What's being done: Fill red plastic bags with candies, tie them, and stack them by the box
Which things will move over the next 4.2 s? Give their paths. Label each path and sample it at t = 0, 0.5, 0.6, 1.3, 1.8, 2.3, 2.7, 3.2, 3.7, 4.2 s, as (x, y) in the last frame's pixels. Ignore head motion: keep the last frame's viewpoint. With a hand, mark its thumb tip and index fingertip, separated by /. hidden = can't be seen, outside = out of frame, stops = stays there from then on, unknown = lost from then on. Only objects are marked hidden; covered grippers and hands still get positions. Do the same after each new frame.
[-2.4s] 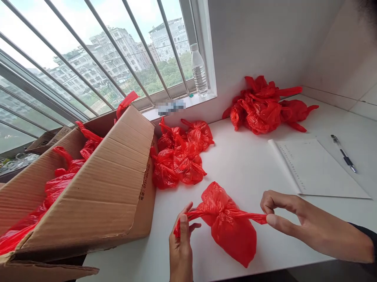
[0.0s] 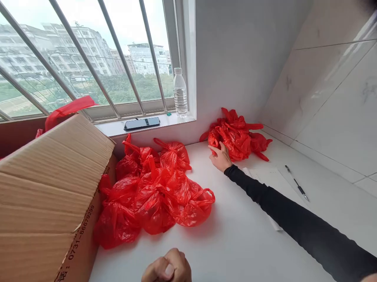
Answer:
red plastic bag of candies: (216, 141) (218, 168) (227, 183) outside outside outside outside outside outside outside
left hand: (177, 260)/outside (188, 222)/(194, 213) (185, 232)/(187, 216) outside/(227, 280) outside outside outside outside outside outside
right hand: (210, 155)/(210, 147) (229, 178)/(222, 167) (239, 192)/(230, 179) outside/(266, 262) outside outside/(267, 279) (285, 277)/(280, 273) (284, 266)/(283, 269) (298, 276)/(288, 232) outside

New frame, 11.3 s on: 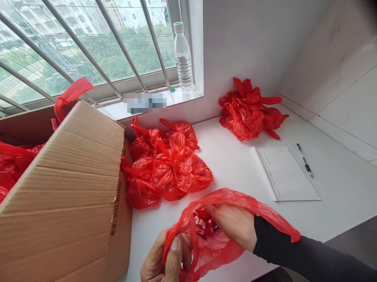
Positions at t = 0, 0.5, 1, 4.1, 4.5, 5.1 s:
red plastic bag of candies: hidden hidden (211, 240) (242, 273) (234, 263) (233, 259)

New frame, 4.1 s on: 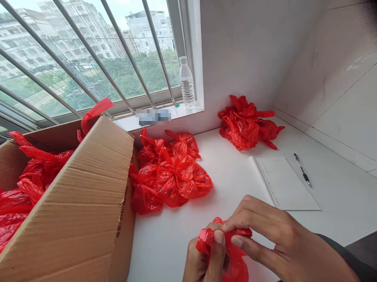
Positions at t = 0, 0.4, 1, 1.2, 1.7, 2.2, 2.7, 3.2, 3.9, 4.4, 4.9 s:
red plastic bag of candies: (229, 255) (224, 250) (226, 253) (224, 252) (220, 246) (217, 234) (217, 228) (218, 240) (221, 251) (224, 246) (224, 241)
right hand: (235, 241)/(226, 241) (230, 250)/(214, 227) (222, 230)/(210, 227) (223, 229)/(219, 231) (228, 225)/(216, 207) (240, 209)/(233, 204) (224, 236)/(210, 197) (229, 222)/(225, 221) (222, 231)/(208, 218) (223, 223)/(220, 226) (227, 211)/(226, 215)

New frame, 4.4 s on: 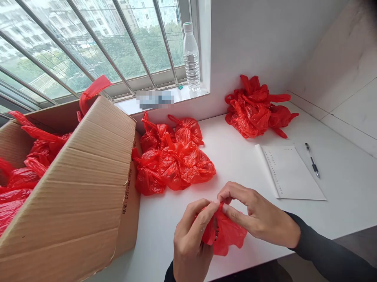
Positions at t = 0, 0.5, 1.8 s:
left hand: (209, 219)/(223, 206) (204, 223)/(210, 200) (195, 224)/(199, 204)
right hand: (223, 208)/(221, 210) (228, 197)/(227, 200) (236, 192)/(233, 196)

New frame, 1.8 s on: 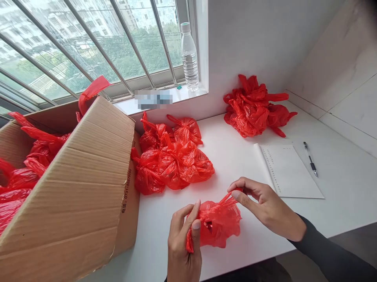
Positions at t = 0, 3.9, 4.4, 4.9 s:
red plastic bag of candies: (218, 222) (150, 135) stops
red plastic bag of candies: hidden hidden (257, 100) (259, 110)
right hand: (233, 191)/(231, 195) (241, 132)/(239, 127) (253, 96)/(258, 92) (270, 102)/(271, 100)

